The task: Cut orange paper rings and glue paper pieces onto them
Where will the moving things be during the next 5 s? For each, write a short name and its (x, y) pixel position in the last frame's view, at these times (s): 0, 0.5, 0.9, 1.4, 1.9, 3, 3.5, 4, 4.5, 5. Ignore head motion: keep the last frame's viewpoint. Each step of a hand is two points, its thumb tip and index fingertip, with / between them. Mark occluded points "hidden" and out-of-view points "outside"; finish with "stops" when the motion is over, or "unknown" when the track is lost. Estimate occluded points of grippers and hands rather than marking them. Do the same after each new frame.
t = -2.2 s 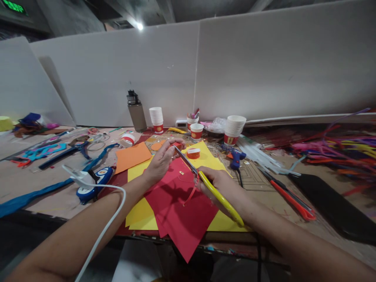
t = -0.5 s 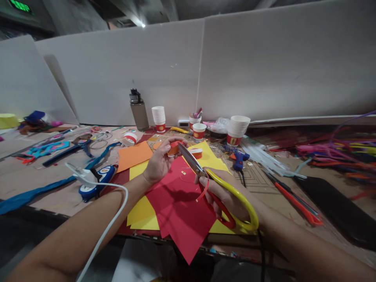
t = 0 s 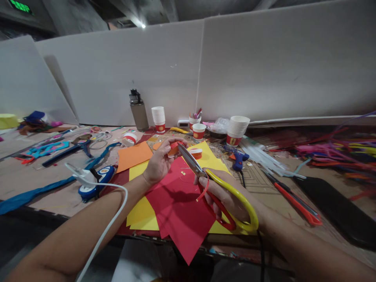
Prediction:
scissors with yellow and red handles: (214, 186) (213, 187) (213, 187) (213, 187) (213, 187) (212, 169) stops
orange paper ring with orange base: (173, 149) (174, 150) (174, 150) (175, 150) (174, 150) (175, 151) (174, 151) (176, 155) stops
left hand: (171, 145)/(181, 140) (175, 145)/(181, 141) (175, 146)/(182, 141) (174, 147)/(181, 142) (173, 147)/(181, 141) (179, 144)/(177, 144) (180, 146)/(178, 145) (182, 151)/(182, 148) stops
right hand: (199, 181)/(199, 189) (200, 182)/(198, 189) (200, 182)/(197, 186) (201, 180)/(198, 188) (200, 181)/(196, 187) (209, 172)/(204, 165) (212, 171)/(208, 163) (213, 171)/(207, 162) (216, 171)/(207, 162) (215, 170)/(208, 164)

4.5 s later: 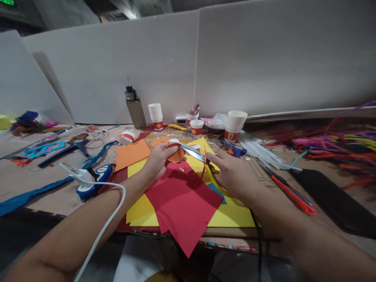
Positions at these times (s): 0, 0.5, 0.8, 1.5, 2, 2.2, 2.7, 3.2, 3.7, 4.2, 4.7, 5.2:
scissors with yellow and red handles: (211, 165) (210, 165) (212, 165) (212, 164) (213, 163) (214, 164) (211, 164) (217, 164) (211, 179) (209, 181) (209, 182) (219, 168)
orange paper ring with orange base: (176, 153) (175, 153) (176, 153) (175, 153) (174, 150) (176, 152) (192, 164) (178, 148) (176, 144) (179, 146) (180, 146) (168, 145)
left hand: (180, 147)/(180, 146) (178, 145)/(180, 146) (179, 145)/(180, 145) (178, 145)/(180, 146) (176, 142)/(177, 145) (179, 145)/(177, 145) (194, 158)/(191, 156) (179, 146)/(180, 141) (176, 142)/(176, 135) (178, 147)/(181, 137) (179, 147)/(182, 137) (169, 142)/(169, 139)
right hand: (214, 166)/(205, 158) (213, 165)/(206, 160) (213, 165)/(207, 157) (216, 165)/(208, 158) (218, 165)/(209, 157) (212, 164)/(207, 160) (197, 167)/(198, 155) (203, 163)/(203, 155) (196, 175)/(199, 183) (194, 176)/(201, 186) (191, 176)/(202, 187) (209, 164)/(214, 168)

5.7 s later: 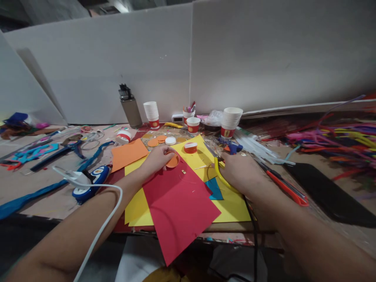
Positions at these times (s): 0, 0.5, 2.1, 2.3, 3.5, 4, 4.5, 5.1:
scissors with yellow and red handles: (217, 166) (214, 171) (217, 187) stops
orange paper ring with orange base: (172, 161) (170, 162) (170, 160) (170, 160) (170, 160) (170, 160) (172, 162) (164, 147)
orange paper circle: hidden hidden (158, 135) (159, 135) (172, 147) (178, 153) (178, 154) (181, 161)
left hand: (176, 155)/(176, 154) (170, 153)/(169, 157) (175, 160)/(173, 165) (175, 162)/(174, 166) (168, 138)/(168, 149) (161, 131)/(163, 140) (168, 160)/(167, 161) (166, 145)/(164, 142)
right hand: (219, 163)/(224, 162) (216, 174)/(218, 169) (158, 137)/(159, 133) (158, 138)/(160, 135) (173, 153)/(174, 146) (178, 161)/(177, 151) (179, 160)/(179, 148) (178, 168)/(178, 155)

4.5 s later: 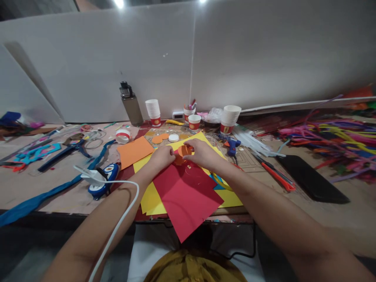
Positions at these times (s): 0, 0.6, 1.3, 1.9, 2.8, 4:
scissors with yellow and red handles: (218, 179) (218, 179) (216, 166) (202, 154) (206, 160) (200, 160)
orange paper ring with orange base: (178, 158) (171, 144) (171, 144) (175, 145) (180, 151) (177, 150)
orange paper circle: (184, 151) (187, 157) stops
left hand: (173, 156)/(173, 157) (172, 142)/(170, 140) (175, 139)/(172, 138) (177, 141)/(175, 137) (186, 149)/(180, 141) (185, 148)/(179, 141)
right hand: (185, 156)/(184, 145) (184, 163)/(184, 151) (224, 171)/(223, 165) (207, 157)/(197, 139) (205, 159)/(201, 148) (197, 160)/(198, 150)

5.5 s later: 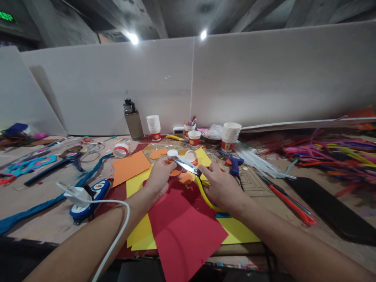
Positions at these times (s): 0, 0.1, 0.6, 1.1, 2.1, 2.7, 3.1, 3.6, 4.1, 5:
scissors with yellow and red handles: (200, 179) (200, 180) (200, 179) (200, 179) (201, 180) (203, 176) (210, 172) (210, 175) (201, 189) (201, 198)
orange paper ring with orange base: (175, 168) (175, 169) (175, 170) (174, 170) (174, 169) (173, 167) (172, 161) (168, 159) (163, 154) (161, 157)
left hand: (180, 162)/(179, 158) (180, 162)/(180, 158) (180, 164)/(181, 159) (180, 163)/(181, 160) (181, 163)/(181, 161) (178, 161)/(179, 161) (178, 158)/(173, 152) (168, 153)/(168, 150) (162, 152)/(162, 147) (166, 153)/(163, 150)
right hand: (202, 181)/(199, 169) (202, 181)/(199, 170) (203, 181)/(199, 170) (206, 181)/(199, 170) (205, 181)/(200, 172) (199, 177)/(198, 166) (201, 170)/(203, 163) (200, 172)/(202, 167) (200, 191)/(199, 184) (200, 182)/(198, 177)

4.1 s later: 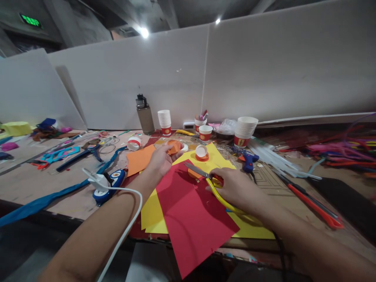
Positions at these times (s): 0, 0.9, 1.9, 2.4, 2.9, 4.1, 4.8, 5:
scissors with yellow and red handles: (211, 183) (212, 193) stops
orange paper ring with orange base: (174, 147) (172, 150) (191, 162) (191, 165) (191, 160) (193, 158) (199, 159) (197, 160)
white cap with orange paper band: (201, 154) (201, 154) (198, 152) (200, 155) (213, 152) (211, 153) stops
left hand: (173, 146)/(174, 141) (177, 147)/(174, 144) (194, 150)/(198, 154) (201, 160)/(202, 161) (187, 149)/(198, 150) (189, 149)/(195, 149) (193, 151)/(201, 153) (190, 150)/(200, 155)
right hand: (210, 185)/(210, 179) (211, 176)/(209, 172) (203, 158)/(200, 157) (204, 164)/(203, 162) (211, 157)/(212, 145) (210, 158)/(211, 145) (209, 159)/(209, 147) (208, 161)/(208, 146)

